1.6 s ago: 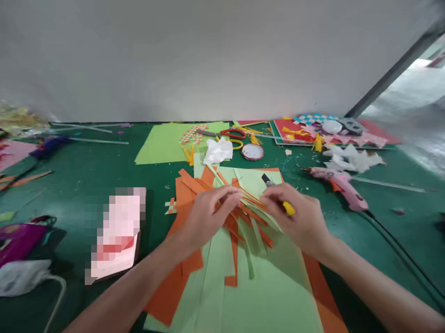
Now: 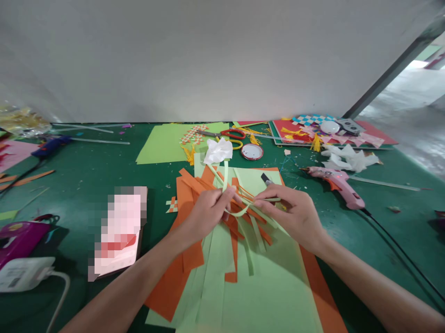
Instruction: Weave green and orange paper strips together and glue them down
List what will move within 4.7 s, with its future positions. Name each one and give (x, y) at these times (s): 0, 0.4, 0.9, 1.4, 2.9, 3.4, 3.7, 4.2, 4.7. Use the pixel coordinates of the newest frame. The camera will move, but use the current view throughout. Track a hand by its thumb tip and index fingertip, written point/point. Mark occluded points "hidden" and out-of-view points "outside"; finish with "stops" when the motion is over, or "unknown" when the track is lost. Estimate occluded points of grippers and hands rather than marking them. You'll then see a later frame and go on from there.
light green paper strip: (236, 214) (245, 233) (243, 239) (241, 242) (256, 233) (260, 233) (254, 234) stops
left hand: (236, 188)/(237, 209) (251, 207)/(245, 235) (255, 220)/(252, 240) (249, 220)/(260, 238) (255, 210)/(260, 227) (257, 212)/(271, 220) (257, 212)/(272, 216) (258, 214)/(272, 225) (256, 210)/(267, 223)
right hand: (254, 202)/(254, 205) (258, 201)/(262, 207) (252, 209)/(254, 199) (249, 216)/(257, 218) (251, 205)/(256, 211) (254, 205)/(253, 211) (255, 207)/(253, 213) (252, 208)/(247, 210) (255, 205)/(244, 189)

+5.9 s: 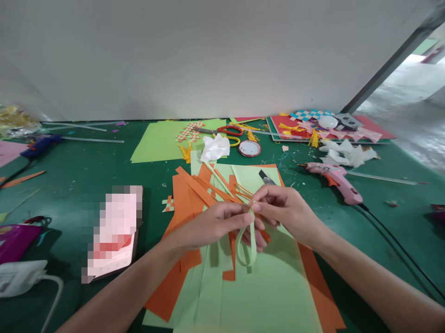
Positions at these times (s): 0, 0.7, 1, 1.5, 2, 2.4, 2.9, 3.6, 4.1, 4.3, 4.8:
light green paper strip: (252, 240) (239, 236) (241, 236) (242, 235) (240, 232) (238, 233) (255, 204) (260, 198) stops
left hand: (257, 215)/(269, 230) (252, 208)/(260, 228) (252, 209)/(262, 228) (252, 209)/(260, 235) (259, 214)/(262, 234) (256, 213)/(258, 236) (256, 213)/(256, 238) (256, 214)/(255, 239) (256, 215)/(255, 242) stops
right hand: (249, 207)/(251, 209) (249, 212)/(249, 210) (250, 215)/(255, 217) (252, 214)/(262, 224) (251, 207)/(261, 214) (252, 202)/(263, 212) (264, 183)/(275, 195) (272, 176)/(284, 186) (272, 175)/(285, 187) stops

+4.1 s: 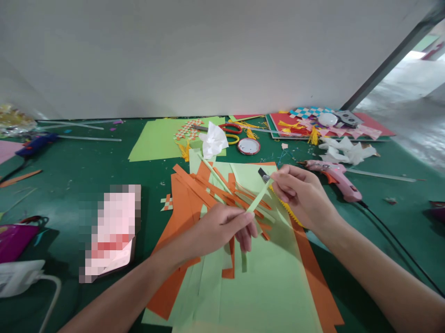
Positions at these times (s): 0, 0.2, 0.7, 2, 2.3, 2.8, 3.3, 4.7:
light green paper strip: (259, 197) (259, 197) (259, 197) (258, 196) (257, 195) (265, 177) (257, 185) (252, 187)
left hand: (254, 213)/(254, 241) (254, 213)/(253, 244) (255, 214)/(256, 242) (251, 215)/(258, 236) (247, 208)/(262, 232) (219, 178)/(230, 197) (235, 201)/(245, 199) (240, 195)/(239, 198)
right hand: (271, 173)/(284, 184) (272, 173)/(284, 184) (274, 172)/(285, 184) (273, 170)/(286, 183) (273, 170)/(286, 184) (284, 161)/(290, 170) (266, 181)/(268, 183) (270, 176)/(271, 180)

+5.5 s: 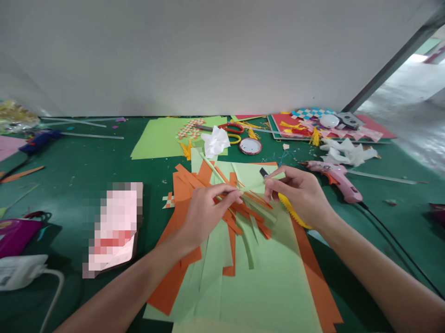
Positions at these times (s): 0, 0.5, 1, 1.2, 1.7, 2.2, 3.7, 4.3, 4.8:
light green paper strip: (260, 181) (255, 183) (252, 182) (251, 182) (249, 182) hidden hidden hidden hidden
orange paper strip: hidden hidden hidden hidden hidden (256, 196) (269, 170) (251, 162) (236, 174)
left hand: (239, 190)/(243, 202) (235, 184)/(235, 196) (233, 182)/(232, 196) (230, 181)/(232, 196) (229, 181)/(230, 195) (243, 209)/(250, 202) (236, 189)/(239, 193) (240, 193)/(246, 193) (243, 195)/(251, 188)
right hand: (265, 181)/(267, 186) (269, 175)/(270, 188) (269, 174)/(268, 187) (270, 173)/(269, 188) (266, 175)/(270, 190) (270, 178)/(274, 187) (299, 157)/(300, 165) (269, 189)/(258, 188) (244, 211)/(234, 179)

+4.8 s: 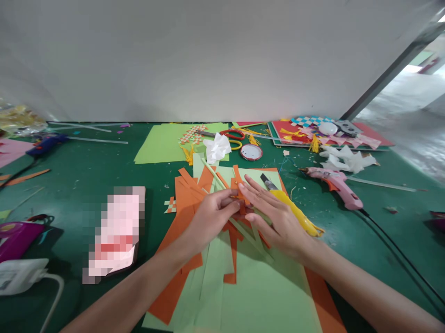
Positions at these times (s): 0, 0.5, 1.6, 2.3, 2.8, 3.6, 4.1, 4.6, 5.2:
orange paper strip: (238, 179) (243, 179) (250, 184) (252, 186) (246, 185) (246, 187) (255, 189) (258, 188) (260, 188)
left hand: (245, 200)/(253, 194) (245, 199)/(250, 191) (249, 204)/(250, 205) (249, 204)/(251, 209) (246, 202)/(244, 206) (248, 206)/(248, 199) (254, 213)/(253, 189) (257, 210)/(260, 193) (258, 212)/(261, 196)
right hand: (246, 216)/(236, 185) (247, 216)/(238, 183) (252, 200)/(251, 201) (253, 203)/(255, 207) (247, 205)/(250, 210) (248, 205)/(251, 209) (250, 205)/(256, 218) (251, 203)/(259, 215) (251, 205)/(261, 217)

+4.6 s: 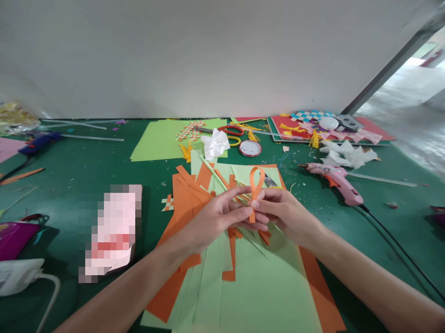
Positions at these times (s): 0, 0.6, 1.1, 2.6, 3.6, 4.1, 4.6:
orange paper strip: (257, 185) (258, 185) (263, 185) (266, 188) (269, 188) stops
left hand: (255, 208)/(258, 190) (256, 209)/(260, 193) (250, 202)/(254, 189) (250, 200)/(258, 199) (252, 206)/(254, 211) (254, 208)/(251, 218) (254, 206)/(252, 218)
right hand: (249, 201)/(257, 212) (249, 202)/(259, 214) (253, 196)/(260, 204) (254, 195)/(261, 206) (249, 200)/(259, 214) (251, 198)/(263, 211) (254, 196)/(267, 214)

